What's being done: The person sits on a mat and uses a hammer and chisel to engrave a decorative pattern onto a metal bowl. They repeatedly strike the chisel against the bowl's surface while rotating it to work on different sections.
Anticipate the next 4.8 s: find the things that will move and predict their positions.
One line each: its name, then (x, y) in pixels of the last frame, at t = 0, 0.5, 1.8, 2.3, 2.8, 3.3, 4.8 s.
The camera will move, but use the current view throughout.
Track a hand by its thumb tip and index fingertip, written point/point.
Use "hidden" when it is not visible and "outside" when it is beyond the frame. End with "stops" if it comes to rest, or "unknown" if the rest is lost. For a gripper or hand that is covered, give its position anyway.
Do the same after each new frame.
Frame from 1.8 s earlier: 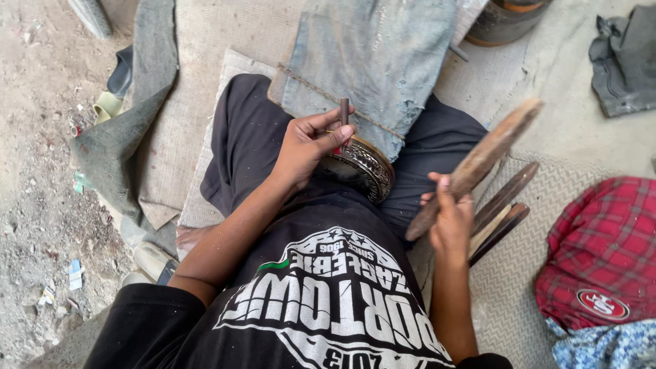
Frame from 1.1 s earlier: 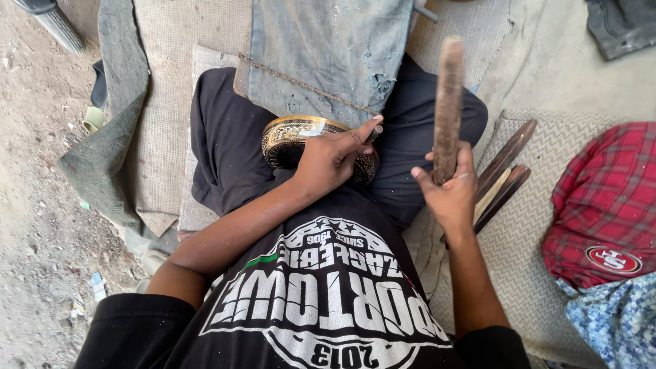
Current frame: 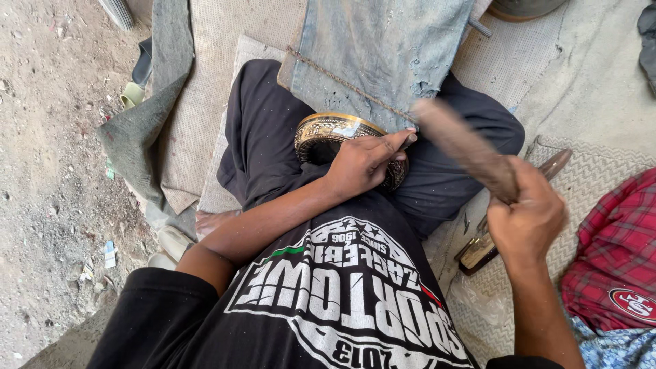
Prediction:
small metal chisel: (404, 146) (406, 148) (369, 114) (397, 140) stops
long wooden hammer stick: (477, 159) (482, 156) (497, 137) (480, 152) (473, 153) (488, 138) (502, 146)
left hand: (399, 159)/(411, 130) (397, 160)/(411, 136) (380, 133)/(373, 101) (389, 152)/(406, 125) (379, 153)/(398, 130) (374, 155)/(400, 129) (387, 148)/(398, 124)
right hand: (494, 185)/(502, 162) (488, 194)/(500, 171) (513, 184)/(528, 163) (505, 180)/(512, 155) (496, 170)/(502, 139) (494, 176)/(500, 147) (492, 175)/(499, 156)

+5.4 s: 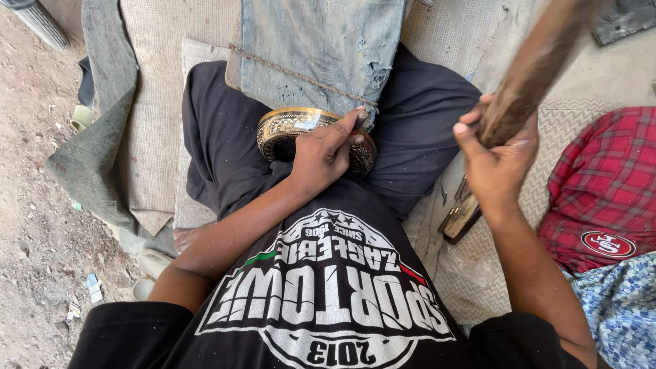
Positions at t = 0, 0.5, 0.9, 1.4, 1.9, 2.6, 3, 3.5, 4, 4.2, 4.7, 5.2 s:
small metal chisel: (358, 123) (346, 117) (348, 121) (351, 122) (351, 128) (350, 118) (343, 117) (348, 119) (350, 122) (350, 120) (353, 120) (348, 112)
long wooden hammer stick: (523, 82) (449, 109) (429, 95) (456, 73) (426, 124) (440, 88) (446, 74) (419, 95) (445, 67) (443, 71) (408, 101) (431, 100)
left hand: (346, 139)/(361, 107) (347, 131)/(345, 99) (343, 133)/(348, 104) (339, 137)/(351, 110) (341, 139)/(355, 113) (342, 134)/(351, 103) (345, 129)/(343, 98) (346, 133)/(347, 106) (341, 136)/(350, 106) (341, 135)/(351, 104) (341, 137)/(354, 106) (345, 126)/(345, 95)
right hand: (460, 130)/(477, 102) (489, 134)/(483, 108) (458, 124)/(452, 91) (463, 131)/(459, 98) (453, 135)/(455, 106) (442, 135)/(442, 109) (478, 102)/(476, 71) (460, 113)/(447, 82) (452, 120)/(445, 84) (447, 121)/(444, 87) (446, 121)/(444, 92) (469, 116)/(458, 88)

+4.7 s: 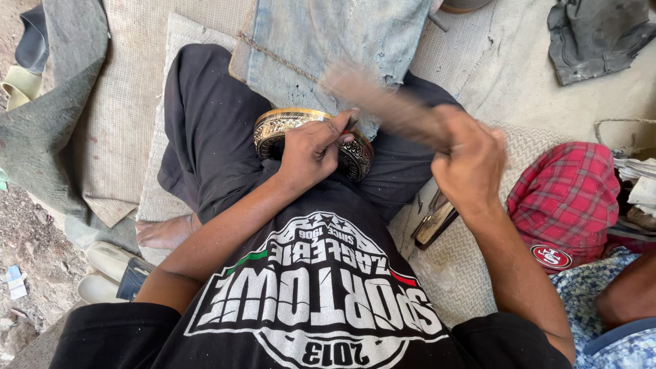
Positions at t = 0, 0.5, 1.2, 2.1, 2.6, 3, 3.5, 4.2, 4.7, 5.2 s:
engraved brass bowl: (312, 142) (312, 142) (312, 142) (312, 142) (312, 142) (312, 142) (320, 129) (309, 148) stops
small metal chisel: (350, 125) (346, 117) (342, 118) (345, 118) (346, 112) (226, 100) (265, 100) (209, 72) (286, 90) (331, 115)
long wooden hammer stick: (405, 114) (425, 116) (415, 103) (421, 90) (458, 72) (421, 107) (406, 107) (400, 138) (458, 122) (412, 156)
left hand: (334, 140)/(353, 112) (341, 130)/(346, 101) (336, 132)/(342, 105) (340, 131)/(348, 105) (341, 127)/(347, 106) (237, 102)/(233, 89) (295, 120)/(265, 106) (241, 62)/(228, 82) (291, 106)/(292, 83) (333, 138)/(337, 96)
right hand: (436, 137)/(440, 111) (457, 135)/(451, 109) (451, 118)/(443, 84) (441, 132)/(440, 104) (449, 119)/(446, 96) (394, 150)/(406, 134) (372, 143)/(384, 142) (371, 167)/(380, 168) (420, 147)/(427, 138) (373, 185)/(386, 169)

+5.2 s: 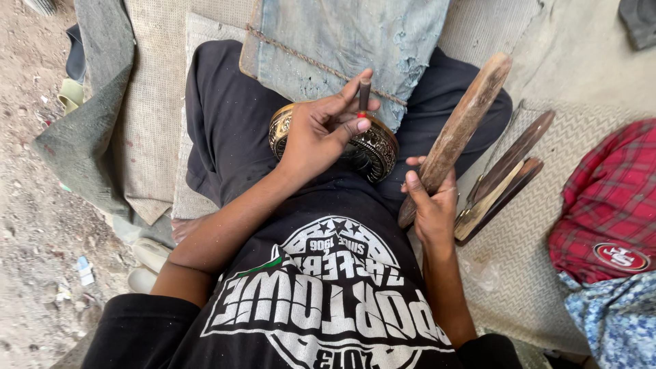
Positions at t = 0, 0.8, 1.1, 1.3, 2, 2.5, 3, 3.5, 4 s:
small metal chisel: (364, 101) (361, 126) (360, 126) (360, 129) (361, 139) (368, 134) (354, 124) (359, 132) (357, 141)
long wooden hammer stick: (454, 141) (441, 125) (460, 100) (469, 104) (441, 148) (455, 120) (472, 108) (472, 100) (444, 136)
left hand: (366, 126)/(369, 81) (350, 138)/(368, 102) (345, 142)/(364, 107) (344, 145)/(364, 111) (348, 149)/(373, 115) (351, 149)/(375, 116) (345, 138)/(360, 103) (355, 144)/(361, 118) (353, 149)/(362, 128)
right hand: (410, 174)/(425, 156) (456, 138)/(465, 116) (467, 137)/(469, 120) (471, 139)/(474, 124) (471, 165)/(475, 140) (475, 170)/(477, 148) (519, 147)/(515, 125) (476, 128)/(481, 103) (491, 149)/(486, 128)

